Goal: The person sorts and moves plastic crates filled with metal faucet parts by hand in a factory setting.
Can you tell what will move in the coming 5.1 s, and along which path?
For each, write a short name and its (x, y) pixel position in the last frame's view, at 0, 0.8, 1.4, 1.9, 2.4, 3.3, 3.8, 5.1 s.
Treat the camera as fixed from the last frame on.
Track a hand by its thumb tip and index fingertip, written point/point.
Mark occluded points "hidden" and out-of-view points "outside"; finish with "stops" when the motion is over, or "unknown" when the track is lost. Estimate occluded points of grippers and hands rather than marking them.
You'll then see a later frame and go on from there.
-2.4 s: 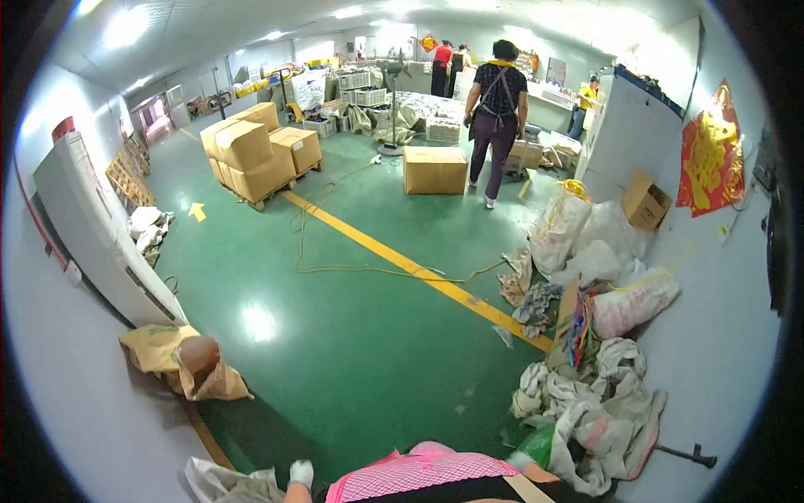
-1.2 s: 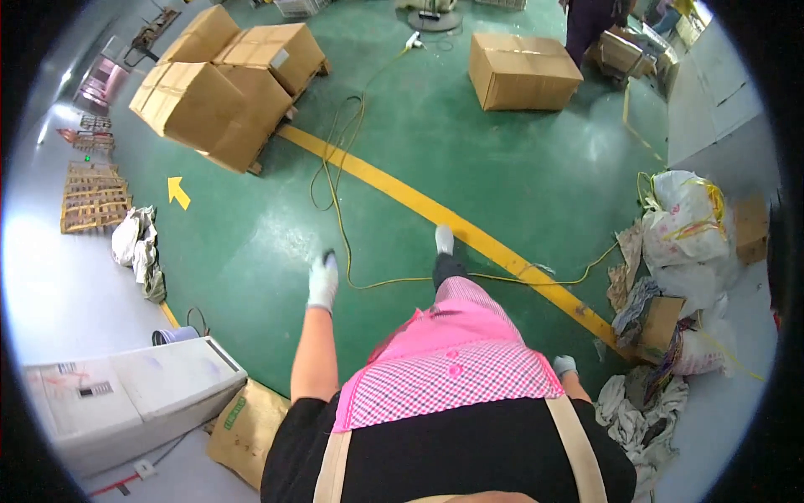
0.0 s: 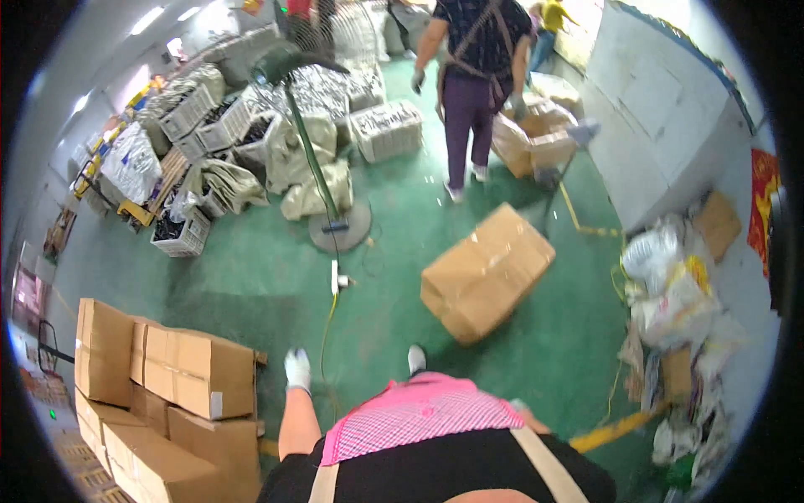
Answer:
left hand: (302, 347)/(300, 347) (318, 259)/(317, 266) (375, 214)/(371, 216) (394, 161)/(393, 164) (436, 84)/(435, 87) (402, 79)/(401, 84) (414, 46)/(411, 50) (390, 32)/(387, 35)
right hand: (491, 408)/(491, 407) (458, 283)/(459, 288) (478, 184)/(478, 190) (490, 135)/(489, 139) (504, 157)/(505, 161) (467, 68)/(468, 72) (471, 69)/(472, 70) (430, 35)/(431, 38)

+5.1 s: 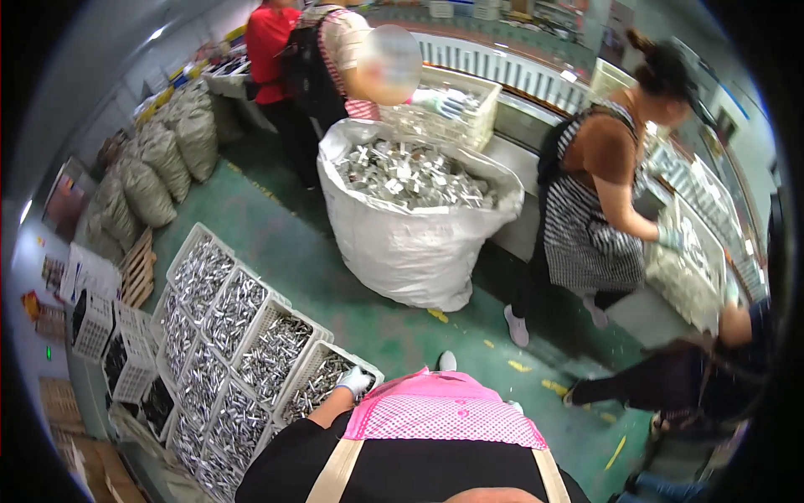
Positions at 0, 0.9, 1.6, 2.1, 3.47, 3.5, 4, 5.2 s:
left hand: (368, 376)/(361, 368) (313, 308)/(309, 308) (322, 270)/(321, 264) (295, 249)/(298, 247) (239, 206)/(239, 207) (239, 208)/(238, 209) (212, 195)/(211, 195) (234, 137)/(240, 135)
right hand: (501, 404)/(500, 405) (404, 241)/(408, 211) (391, 248)/(395, 251) (348, 224)/(359, 217) (258, 170)/(263, 169) (257, 169)/(262, 168) (220, 159)/(223, 159) (226, 135)/(231, 137)

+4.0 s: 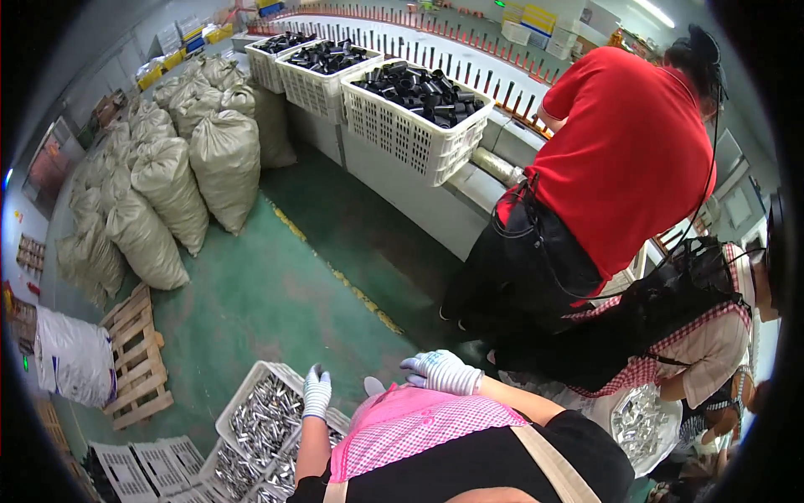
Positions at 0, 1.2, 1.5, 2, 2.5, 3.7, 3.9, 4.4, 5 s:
left hand: (326, 373)/(318, 366) (344, 222)/(354, 215) (340, 222)/(353, 217) (389, 293)/(407, 293) (440, 380)/(459, 382) outside outside outside outside
right hand: (412, 379)/(408, 366) (365, 254)/(374, 258) (358, 280)/(364, 286) (311, 408)/(308, 413) (367, 468)/(365, 466) outside outside outside outside

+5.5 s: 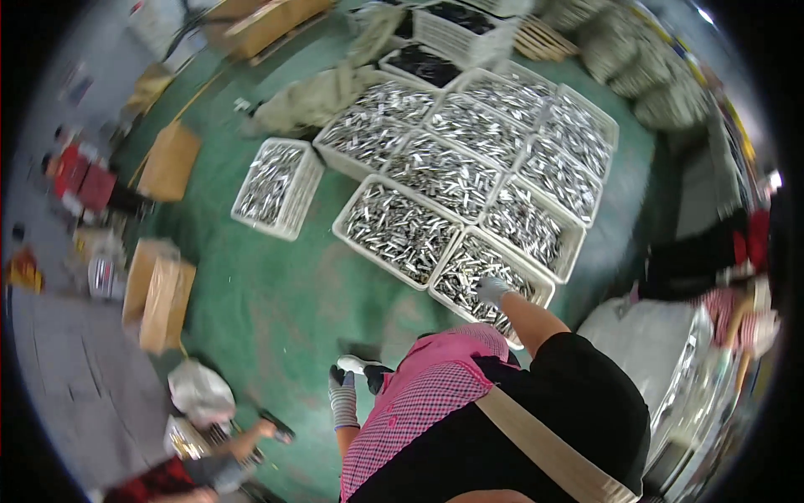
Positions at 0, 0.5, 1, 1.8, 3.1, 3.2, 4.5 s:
white plastic crate of metal parts: (276, 186) (276, 186) (276, 186) (276, 187) (301, 257) (306, 266) (355, 306)
left hand: (349, 373)/(334, 365) (275, 321)/(270, 313) (267, 319)/(264, 315) (308, 361)/(309, 366) (302, 429)/(302, 430) (311, 436)/(312, 436) (322, 408)/(322, 405)
right hand: (478, 292)/(481, 291) (394, 310)/(403, 308) (344, 278)/(354, 272) (269, 215)/(271, 212) (325, 302)/(328, 302) (332, 312)/(335, 313) (435, 389)/(435, 386)

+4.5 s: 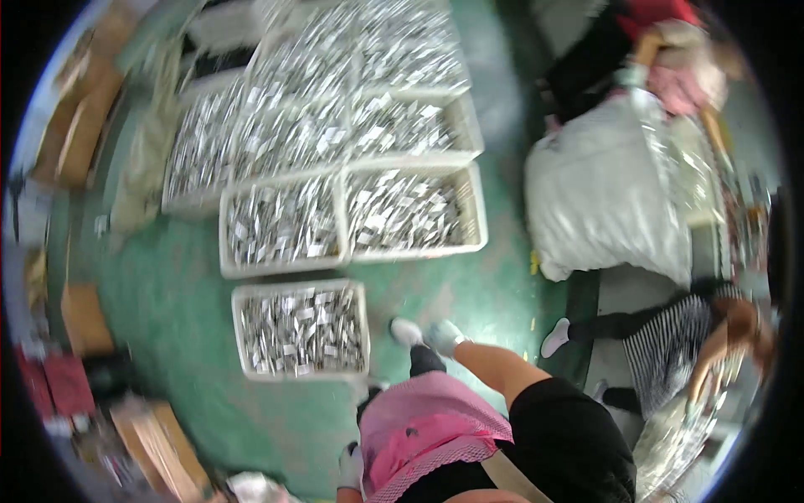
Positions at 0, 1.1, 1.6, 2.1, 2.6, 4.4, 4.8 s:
left hand: (357, 447)/(355, 443) (360, 376)/(347, 362) (385, 430)/(373, 424) (387, 369)/(374, 358) (421, 352)/(407, 339) (512, 24)/(503, 26) (531, 18)/(528, 21)
right hand: (434, 344)/(432, 342) (530, 366)/(528, 359) (547, 318)/(542, 317) (543, 380)/(540, 376) (534, 387)/(533, 382) (612, 119)/(613, 121) (615, 105)/(625, 116)

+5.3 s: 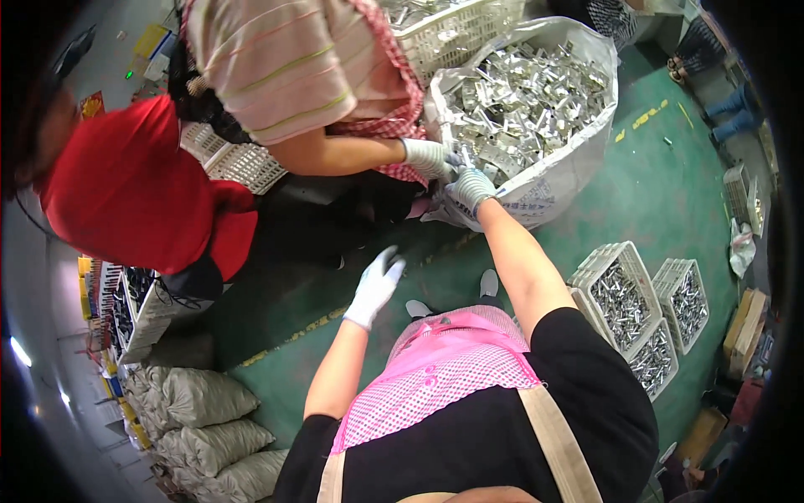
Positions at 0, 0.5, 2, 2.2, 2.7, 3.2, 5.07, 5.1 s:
large white sack of metal parts: (525, 123) (521, 111) (526, 165) (525, 162) (520, 185) (490, 240) (341, 351) (340, 352)
left hand: (402, 264)/(393, 248) (481, 210)/(490, 171) (476, 241)/(476, 223) (466, 237)/(470, 221) (459, 272)/(464, 261) (406, 328)/(414, 317) (274, 348)/(279, 345) (273, 350)/(278, 347)
right hand: (452, 184)/(460, 171) (464, 202)/(468, 191) (544, 274)/(540, 274) (532, 281)/(536, 275) (517, 308)/(525, 307) (467, 366)/(471, 360) (300, 397)/(304, 395) (300, 398)/(304, 396)

